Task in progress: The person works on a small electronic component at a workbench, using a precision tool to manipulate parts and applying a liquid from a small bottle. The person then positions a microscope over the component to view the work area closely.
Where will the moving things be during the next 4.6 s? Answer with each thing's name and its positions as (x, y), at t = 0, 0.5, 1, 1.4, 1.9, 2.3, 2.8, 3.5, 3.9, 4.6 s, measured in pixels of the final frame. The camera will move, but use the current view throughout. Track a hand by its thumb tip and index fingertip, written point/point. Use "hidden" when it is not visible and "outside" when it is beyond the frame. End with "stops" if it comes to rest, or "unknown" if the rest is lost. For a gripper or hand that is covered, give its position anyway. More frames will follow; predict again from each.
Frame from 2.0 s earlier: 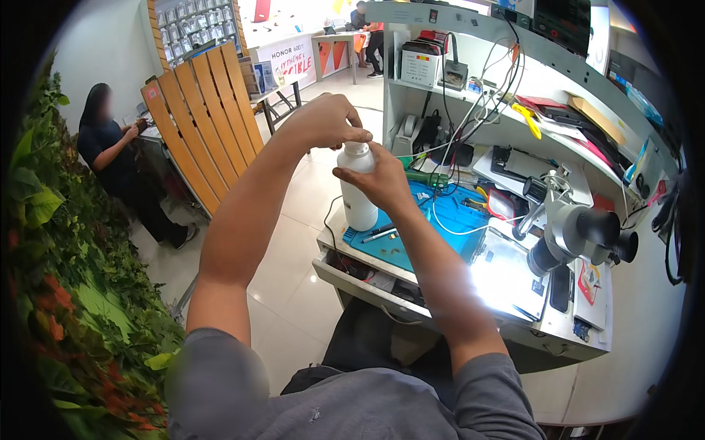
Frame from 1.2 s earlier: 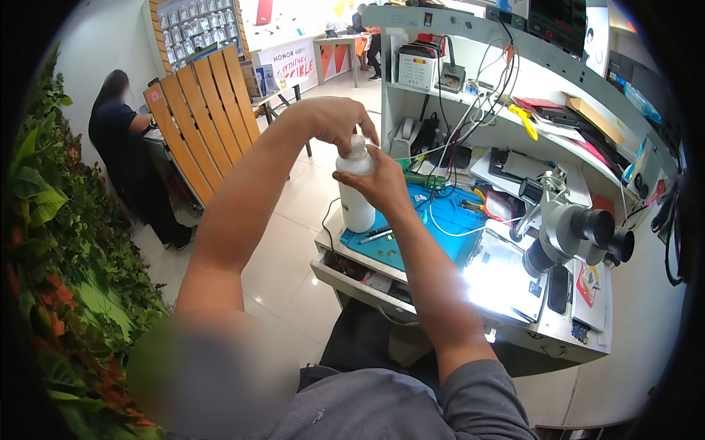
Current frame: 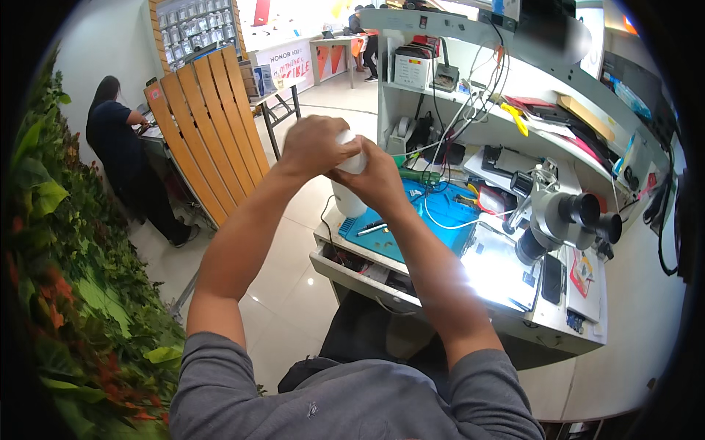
large white plastic bottle: (350, 181) (425, 319) (501, 379) hidden hidden hidden hidden hidden hidden hidden
white bottle cap: (346, 139) (430, 292) (513, 376) hidden hidden hidden hidden hidden hidden hidden
left hand: (359, 144)/(343, 129) (434, 365)/(461, 267) (384, 353)/(397, 332) (337, 336)/(333, 329) (379, 340)/(374, 333) (389, 352)/(396, 340) (397, 309)/(408, 295) (386, 229)/(393, 222) (403, 224)/(407, 218) (412, 221)/(414, 214)
right hand: (325, 175)/(347, 146) (406, 329)/(465, 280) (496, 372)/(516, 374) (499, 351)/(513, 357) (486, 354)/(499, 359) (452, 371)/(468, 371) (477, 400)/(489, 391) (419, 285)/(433, 260) (406, 249)/(428, 220) (399, 241)/(413, 223)

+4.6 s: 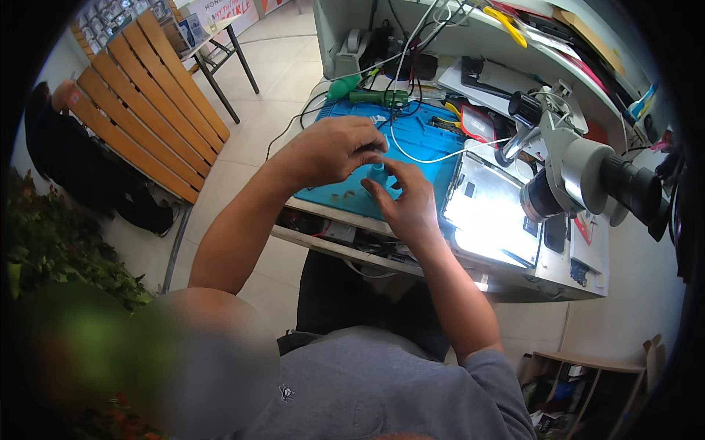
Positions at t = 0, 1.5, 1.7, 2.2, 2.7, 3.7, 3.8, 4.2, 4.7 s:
small blue squeeze bottle: (377, 178) (381, 178) (406, 177) (406, 185) (394, 175) (394, 178) stops
blue conical nozzle cap: (384, 143) (384, 143) (384, 143) (384, 143) (384, 140) (383, 134) (385, 129) (397, 141) (395, 164)
small white bottle plug: (378, 157) (379, 165) (409, 161) (409, 172) (394, 161) (396, 165) (396, 164) (395, 163) hidden
yellow dispensing needle: hidden hidden (376, 175) (384, 165) (391, 155) (395, 161) (396, 162) (395, 160) hidden
left hand: (378, 161)/(379, 150) (371, 167)/(373, 158) (362, 156)/(366, 145) (366, 170)/(366, 165) (394, 156)/(395, 150) (381, 135)/(375, 125) (379, 127)/(373, 119) (397, 145)/(392, 136) (393, 166)/(393, 154)
right hand: (364, 186)/(380, 159) (365, 183)/(378, 159) (391, 179)/(406, 159) (395, 190)/(408, 169) (382, 178)/(396, 158) stops

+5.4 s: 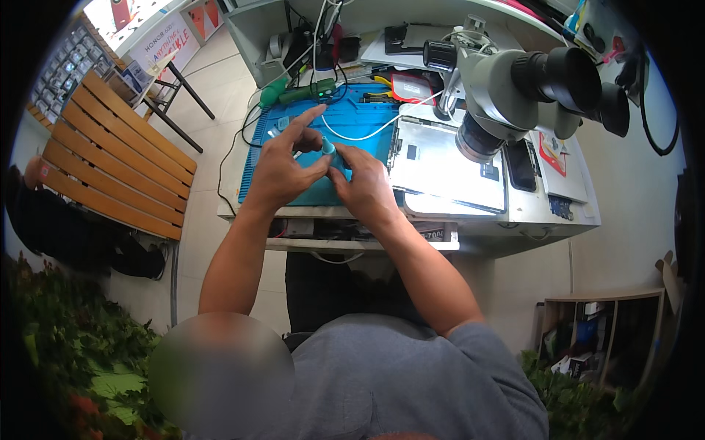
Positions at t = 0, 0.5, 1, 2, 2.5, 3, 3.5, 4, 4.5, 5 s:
small blue squeeze bottle: (337, 163) (340, 165) (329, 162) (323, 197) (322, 197) (343, 210) (342, 213) (352, 226) (359, 224) (361, 222)
blue conical nozzle cap: (327, 146) (329, 148) (322, 145) (307, 175) (303, 176) (337, 195) (354, 193) (375, 206) (381, 205) (384, 203)
yellow dispensing needle: hidden hidden hidden hidden hidden hidden (364, 178) (387, 190) (391, 191) (393, 190)
left hand: (330, 162)/(324, 106) (331, 153)/(320, 108) (338, 168)/(326, 146) (336, 201)/(322, 177) (333, 203)/(323, 177) (352, 227)/(342, 185) (348, 229)/(340, 199) (354, 240)/(346, 218) (362, 237)/(351, 219) (365, 236)/(352, 219)
right hand: (328, 170)/(334, 147) (329, 169)/(335, 145) (332, 189)/(332, 160) (402, 202)/(402, 196) (410, 218)/(413, 215) stops

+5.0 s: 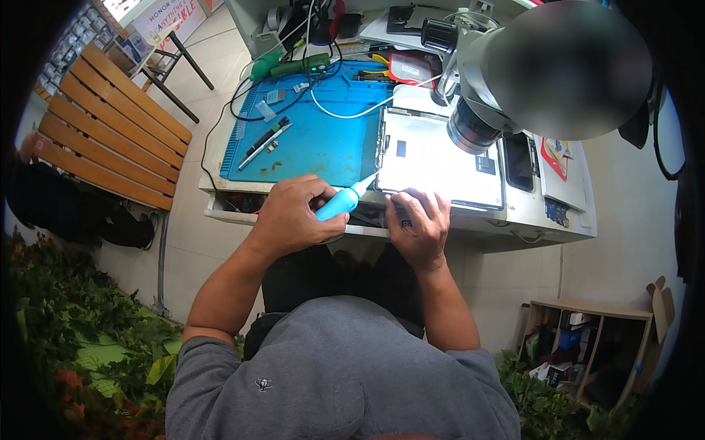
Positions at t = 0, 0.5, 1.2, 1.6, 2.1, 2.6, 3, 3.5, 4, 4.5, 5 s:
small blue squeeze bottle: (338, 205) (337, 205) (258, 101) (291, 98) stops
blue conical nozzle cap: (362, 187) (361, 186) (245, 80) (283, 78) stops
silver precision knife: (266, 145) (266, 145) (266, 145) (266, 145) (271, 137) (295, 156) (334, 172) (335, 169) (333, 180) (343, 184) (333, 199)
left hand: (343, 219)/(332, 200) (341, 219)/(330, 200) (268, 105)/(258, 91) (293, 108)/(279, 91) (276, 143)/(271, 141) (297, 159)/(298, 151) (343, 169)/(352, 168) (353, 165)/(356, 166) (362, 178)/(365, 179) (364, 183)/(367, 178) (359, 186)/(367, 179)
right hand: (392, 201)/(395, 197) (391, 202)/(396, 198) (400, 203)/(403, 199) (401, 206)/(404, 201) (399, 202)/(403, 199) (395, 202)/(399, 199) (396, 183)/(400, 175) (379, 162)/(393, 166) (392, 164)/(403, 166) stops

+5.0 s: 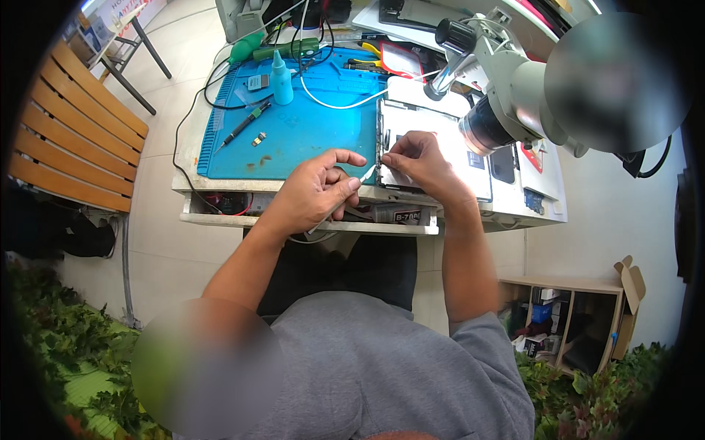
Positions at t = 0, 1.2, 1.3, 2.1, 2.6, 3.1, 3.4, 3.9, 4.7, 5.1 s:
silver precision knife: (343, 199) (332, 199) (333, 200) (352, 173) (339, 167) (350, 192) (339, 197) (330, 180) (340, 175) (351, 198)
left hand: (358, 181)/(362, 173) (354, 189)/(352, 180) (355, 188)/(351, 180) (379, 163)/(372, 150) (370, 157)/(366, 148) (364, 178)/(363, 162) (356, 181)/(360, 174) (351, 167)/(347, 157) (363, 165)/(361, 152) (365, 183)/(366, 174)
right hand: (381, 157)/(391, 158) (375, 153)/(381, 156) (379, 154)/(383, 155) (397, 144)/(394, 144) (396, 146)/(391, 144) (399, 157)/(399, 157) (393, 167)/(395, 163) (393, 137)/(390, 131) (384, 134)/(385, 131) (391, 140)/(386, 128)

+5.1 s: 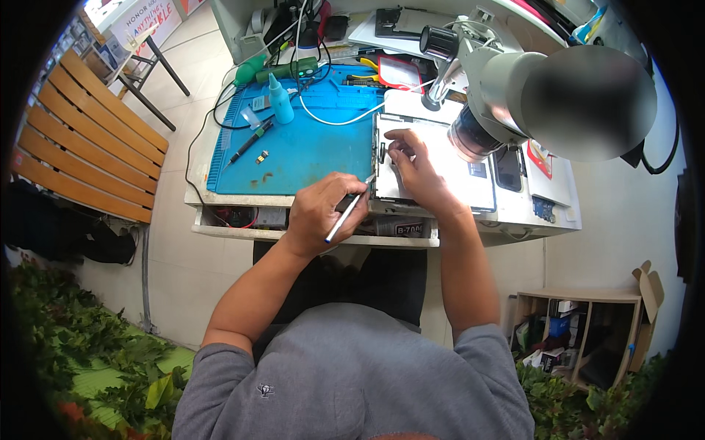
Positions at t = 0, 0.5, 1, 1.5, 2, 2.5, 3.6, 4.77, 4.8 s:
silver precision knife: (348, 211) (350, 217) (351, 220) (355, 224) stops
left hand: (363, 196)/(362, 188) (364, 201)/(364, 194) (364, 201)/(365, 194) (366, 202)/(368, 195) (369, 201)/(367, 195) (371, 199)/(367, 195) (372, 208)/(370, 199) stops
right hand: (391, 153)/(386, 142) (402, 166)/(394, 157) (401, 168)/(394, 160) (398, 174)/(391, 166) (395, 175)/(389, 169) (394, 173)/(390, 165) (380, 150)/(384, 142) (385, 180)/(381, 172) (384, 179)/(381, 173)

